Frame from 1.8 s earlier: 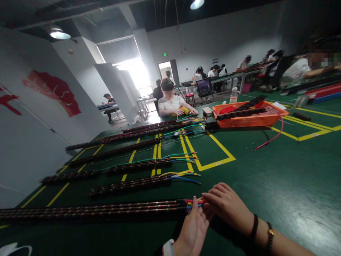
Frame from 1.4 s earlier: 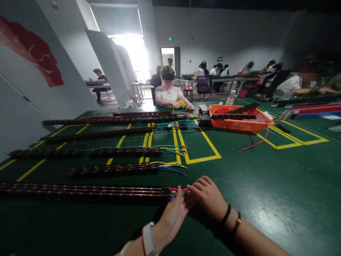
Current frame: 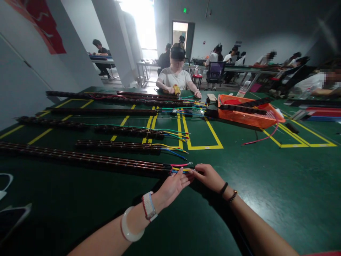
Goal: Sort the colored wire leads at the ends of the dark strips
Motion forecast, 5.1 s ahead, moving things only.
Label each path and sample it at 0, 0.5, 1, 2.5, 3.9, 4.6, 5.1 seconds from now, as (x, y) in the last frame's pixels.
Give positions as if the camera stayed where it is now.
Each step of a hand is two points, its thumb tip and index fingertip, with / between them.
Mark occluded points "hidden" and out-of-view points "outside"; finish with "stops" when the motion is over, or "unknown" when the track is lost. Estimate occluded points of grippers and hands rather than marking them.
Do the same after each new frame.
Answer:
long dark strip bundle with colored leads: (80, 158) (75, 163) (59, 171) (64, 170) (66, 173) (60, 175) (68, 173)
left hand: (183, 168)/(192, 170) (184, 169)/(192, 173) (184, 172)/(192, 174) (195, 187)/(202, 195) (183, 175)/(191, 177) (178, 171)/(190, 176) (180, 172)/(184, 177)
right hand: (189, 172)/(198, 179) (189, 166)/(197, 174) (192, 171)/(199, 173) (192, 168)/(196, 163) (180, 175)/(181, 173) unknown

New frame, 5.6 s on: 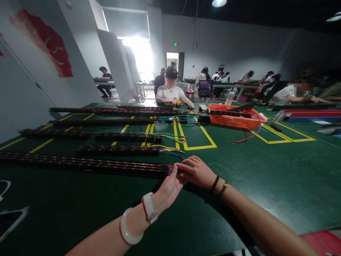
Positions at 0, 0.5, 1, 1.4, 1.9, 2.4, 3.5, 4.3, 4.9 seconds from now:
left hand: (178, 165)/(185, 166) (180, 166)/(188, 169) (181, 168)/(190, 171) (181, 167)/(190, 170) (181, 168)/(190, 173) (180, 168)/(190, 171) (194, 177)/(198, 187) (191, 175)/(198, 178) (178, 168)/(181, 168)
right hand: (182, 175)/(177, 166) (184, 167)/(186, 169) (183, 158)/(187, 164) (189, 168)/(196, 170) (185, 164)/(192, 168) (189, 169)/(200, 172) (187, 164)/(194, 165) (179, 172)/(180, 170) (180, 174)/(180, 172)

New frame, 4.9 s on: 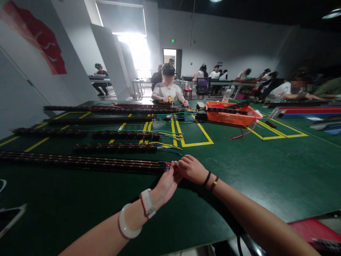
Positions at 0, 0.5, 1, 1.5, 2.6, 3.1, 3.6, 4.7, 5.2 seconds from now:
left hand: (175, 164)/(178, 164) (175, 162)/(184, 165) (177, 164)/(185, 166) (178, 164)/(186, 166) (177, 163)/(186, 168) (176, 162)/(186, 166) (185, 169)/(193, 178) (187, 172)/(193, 174) (177, 163)/(183, 165)
right hand: (177, 170)/(177, 168) (185, 169)/(184, 165) (182, 159)/(187, 162) (185, 158)/(191, 162) (183, 161)/(190, 165) (185, 168)/(192, 174) (184, 168)/(193, 170) (178, 168)/(179, 166) (178, 168)/(180, 169)

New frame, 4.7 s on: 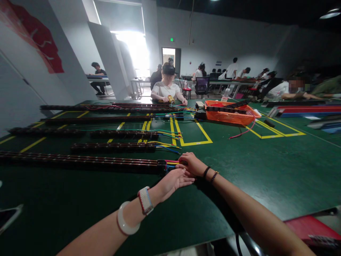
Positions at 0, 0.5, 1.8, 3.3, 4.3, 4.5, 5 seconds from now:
left hand: (186, 171)/(191, 173) (176, 162)/(181, 164) (178, 164)/(185, 166) (178, 164)/(186, 167) (191, 172)/(197, 184) stops
right hand: (177, 167)/(178, 165) (177, 167)/(179, 168) (181, 155)/(182, 159) (183, 158)/(189, 164) (183, 169)/(193, 171) (185, 164)/(192, 165) (177, 168)/(176, 161)

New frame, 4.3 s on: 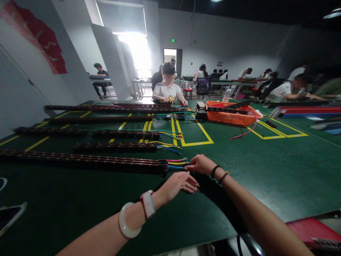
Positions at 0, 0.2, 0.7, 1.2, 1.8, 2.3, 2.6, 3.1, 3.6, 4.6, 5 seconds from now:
left hand: (192, 172)/(197, 184) (192, 172)/(197, 183) (193, 172)/(198, 184) (188, 169)/(194, 174) (176, 164)/(180, 164) (177, 162)/(185, 165) (177, 163)/(185, 164) (178, 163)/(186, 166) (178, 163)/(186, 164) (178, 163)/(186, 163) (183, 165)/(192, 173)
right hand: (184, 169)/(194, 171) (186, 164)/(193, 165) (178, 168)/(177, 161) (178, 168)/(179, 166) (179, 169)/(179, 169) (184, 166)/(188, 167) (182, 159)/(185, 162) (181, 156)/(184, 159) (184, 165)/(191, 168) (188, 164)/(195, 172) (184, 166)/(192, 172)

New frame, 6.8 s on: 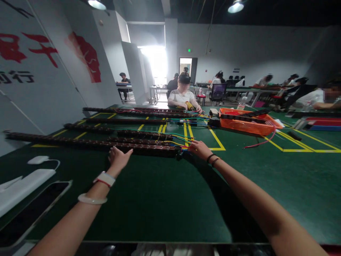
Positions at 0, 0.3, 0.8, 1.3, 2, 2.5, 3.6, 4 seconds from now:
long dark strip bundle with colored leads: (104, 146) (103, 144) (104, 141) (108, 140) (108, 138) (104, 141) stops
medium dark strip with colored leads: (116, 132) (116, 132) (116, 132) (116, 132) (117, 130) (115, 126) (106, 104) (107, 131)
left hand: (133, 150)/(117, 146) (129, 149)/(115, 148) (128, 148)/(117, 147) (128, 146)/(118, 146) (130, 144)/(121, 143) (127, 135)/(127, 133) (95, 105)/(101, 105) (99, 131)/(105, 129)
right hand: (188, 149)/(190, 149) (188, 146)/(190, 146) (188, 139)/(189, 139) (175, 138)/(178, 136) (176, 131)/(178, 129) (170, 110)/(172, 109) (170, 127)/(172, 129) (171, 148)/(172, 148)

